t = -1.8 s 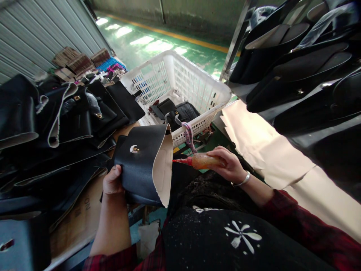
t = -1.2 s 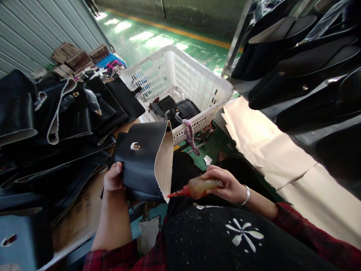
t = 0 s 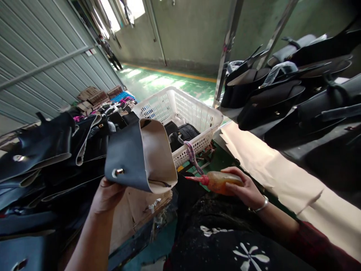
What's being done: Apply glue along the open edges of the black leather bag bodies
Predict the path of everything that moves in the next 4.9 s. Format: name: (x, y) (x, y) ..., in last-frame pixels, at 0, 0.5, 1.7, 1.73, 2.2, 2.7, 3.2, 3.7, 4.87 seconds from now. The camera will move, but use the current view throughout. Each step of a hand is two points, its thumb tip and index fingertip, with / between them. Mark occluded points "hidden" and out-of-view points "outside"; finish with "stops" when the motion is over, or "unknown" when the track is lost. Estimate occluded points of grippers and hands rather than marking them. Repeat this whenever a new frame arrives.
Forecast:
glue squeeze bottle with red nozzle: (219, 181) (211, 171) (208, 175) (208, 176) (210, 181) (208, 174) (210, 183) (210, 187) (213, 184)
right hand: (224, 184)/(222, 174) (217, 175)/(216, 167) (212, 179)/(211, 171) (212, 179)/(210, 172) (213, 184)/(211, 175) (213, 179)/(212, 171) (212, 184)/(210, 177) (214, 189)/(211, 181) (217, 187)/(214, 179)

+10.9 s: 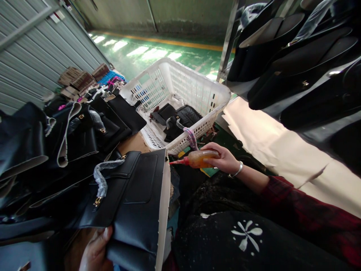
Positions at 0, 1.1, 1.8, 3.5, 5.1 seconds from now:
black leather bag body: (134, 205) hidden (139, 205) hidden (150, 194)
glue squeeze bottle with red nozzle: (200, 159) (202, 166) (204, 188) (214, 208) (219, 204)
right hand: (201, 161)/(200, 153) (204, 168)/(203, 160) (208, 190)/(204, 180) (219, 211)/(213, 197) (224, 210)/(218, 196)

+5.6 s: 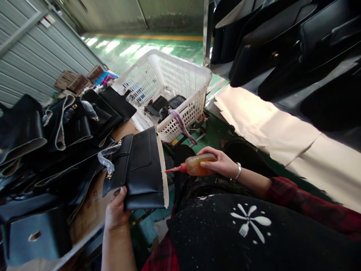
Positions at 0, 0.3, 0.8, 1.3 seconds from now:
glue squeeze bottle with red nozzle: (197, 165) (202, 170) (206, 172) (181, 179)
right hand: (200, 166)/(199, 158) (204, 171)/(201, 162) (211, 169)/(206, 163) (189, 172)/(175, 166)

